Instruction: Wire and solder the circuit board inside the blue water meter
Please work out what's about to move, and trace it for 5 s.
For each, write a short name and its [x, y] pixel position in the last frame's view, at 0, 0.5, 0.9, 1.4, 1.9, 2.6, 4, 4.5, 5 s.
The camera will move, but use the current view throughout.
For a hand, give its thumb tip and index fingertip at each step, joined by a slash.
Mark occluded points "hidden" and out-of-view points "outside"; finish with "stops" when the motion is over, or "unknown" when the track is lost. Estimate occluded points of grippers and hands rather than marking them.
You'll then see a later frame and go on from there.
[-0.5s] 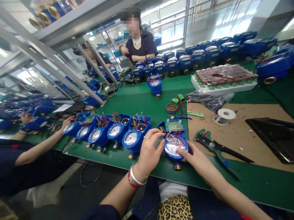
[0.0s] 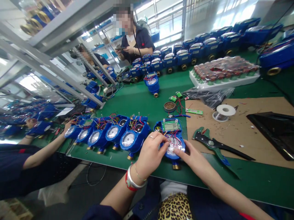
circuit board with LCD: [171, 125] [171, 126] [170, 126] [171, 125] [171, 125] [170, 126] [174, 127] [178, 125] [186, 121]
bundle of colored meter wires: [173, 139] [172, 139] [171, 139] [171, 138] [171, 140] [169, 139] [168, 137] [171, 136] [172, 133]
left hand: [168, 143]/[168, 144] [163, 140]/[164, 140] [161, 137]/[162, 140] [161, 133]/[161, 138] [162, 131]/[162, 137] [161, 136]/[161, 133] [158, 133]/[162, 129] [166, 131]/[169, 132] [167, 136]/[168, 137]
right hand: [174, 148]/[176, 140] [174, 148]/[176, 140] [175, 147]/[177, 140] [175, 147]/[177, 140] [174, 147]/[177, 140] [183, 135]/[182, 129] [175, 133]/[171, 116] [177, 130]/[179, 114] [182, 125]/[187, 112]

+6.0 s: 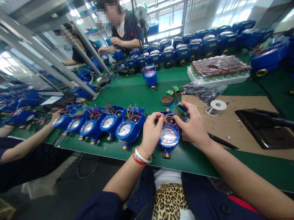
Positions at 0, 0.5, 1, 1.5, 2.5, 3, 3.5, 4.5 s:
left hand: [162, 117]/[164, 118] [164, 118]/[166, 122] [163, 118]/[164, 122] [163, 118]/[167, 118] [163, 121]/[165, 121] [162, 121]/[164, 120] [168, 119]/[167, 117] [164, 117]/[165, 112]
right hand: [176, 116]/[181, 103] [176, 116]/[181, 103] [175, 117]/[180, 103] [176, 116]/[180, 102] [177, 116]/[182, 104] [178, 116]/[183, 104] [181, 118]/[188, 102] [178, 113]/[176, 103]

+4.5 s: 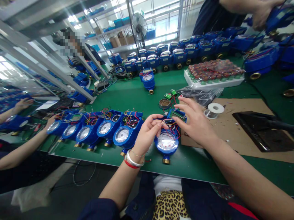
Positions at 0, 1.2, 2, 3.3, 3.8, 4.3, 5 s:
circuit board with LCD: [177, 114] [168, 119] [169, 120] [161, 119] stops
bundle of colored meter wires: [169, 126] [163, 129] [165, 131] [164, 132] [165, 127] [165, 130] [166, 130]
left hand: [162, 122]/[163, 117] [159, 132]/[158, 124] [159, 131]/[160, 121] [161, 135]/[159, 118] [157, 125]/[154, 111] [157, 129]/[153, 115] [159, 138]/[153, 118]
right hand: [176, 118]/[174, 108] [171, 124]/[166, 111] [172, 126]/[167, 114] [163, 129]/[166, 131] [170, 120]/[169, 121] [169, 117]/[164, 119] [171, 120]/[164, 122]

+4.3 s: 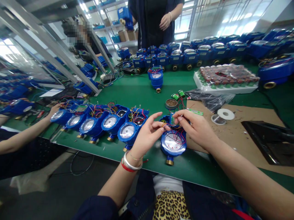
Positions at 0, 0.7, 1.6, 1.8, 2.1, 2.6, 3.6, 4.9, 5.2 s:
circuit board with LCD: [175, 119] [175, 119] [175, 119] [175, 119] [175, 119] [178, 122] [184, 118] stops
bundle of colored meter wires: [174, 131] [176, 130] [176, 130] [176, 131] [178, 131] [178, 133] [177, 130] [175, 125] [174, 125]
left hand: [166, 128]/[163, 114] [167, 138]/[163, 117] [168, 132]/[168, 120] [170, 133]/[172, 127] [172, 134]/[176, 129] [173, 131]/[175, 130] [168, 130]/[169, 131] [166, 127]/[169, 126] [166, 125]/[169, 124]
right hand: [180, 118]/[174, 119] [182, 121]/[175, 122] [185, 118]/[178, 116] [184, 118]/[177, 116] [185, 117]/[177, 116] [179, 124]/[176, 113] [182, 123]/[189, 109] [180, 123]/[185, 108] [179, 121]/[185, 107]

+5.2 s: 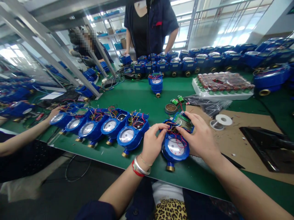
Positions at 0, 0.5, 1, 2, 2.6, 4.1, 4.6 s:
left hand: [166, 130]/[168, 129] [171, 131]/[171, 131] [170, 130]/[173, 127] [171, 126]/[171, 128] [170, 125]/[173, 125] [166, 125]/[166, 120] [164, 126]/[166, 118]
right hand: [178, 126]/[184, 113] [179, 128]/[184, 114] [179, 128]/[181, 115] [178, 123]/[174, 122] [174, 126]/[174, 128] [174, 130]/[174, 131] [178, 132]/[178, 132]

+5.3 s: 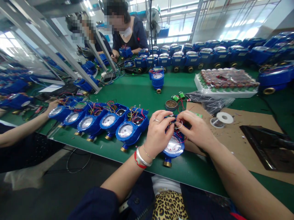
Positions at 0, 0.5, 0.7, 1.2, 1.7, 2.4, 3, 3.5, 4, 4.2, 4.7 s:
circuit board with LCD: hidden [184, 121] [188, 121] [188, 115] stops
bundle of colored meter wires: [177, 127] [178, 127] [178, 127] [178, 130] [177, 125] [178, 127] [180, 129] stops
green and black wire stripper: hidden hidden hidden hidden [221, 149] [221, 149] [221, 149] [221, 149] [236, 150] [216, 145] [206, 142]
left hand: [173, 124]/[176, 120] [174, 124]/[177, 124] [173, 127]/[176, 127] [175, 131]/[176, 130] [175, 128]/[177, 129] [176, 125]/[178, 126] [178, 126]/[179, 127] [179, 126]/[180, 129] [180, 128]/[180, 130] [180, 130]/[181, 132] [179, 131]/[181, 132]
right hand: [178, 124]/[179, 125] [181, 122]/[179, 117] [186, 124]/[182, 117] [183, 129]/[179, 128] [179, 125]/[178, 128] [181, 127]/[178, 126] [182, 123]/[178, 127] [208, 156]/[216, 141] [238, 166]/[216, 148] [218, 167]/[201, 149] [203, 154]/[191, 150]

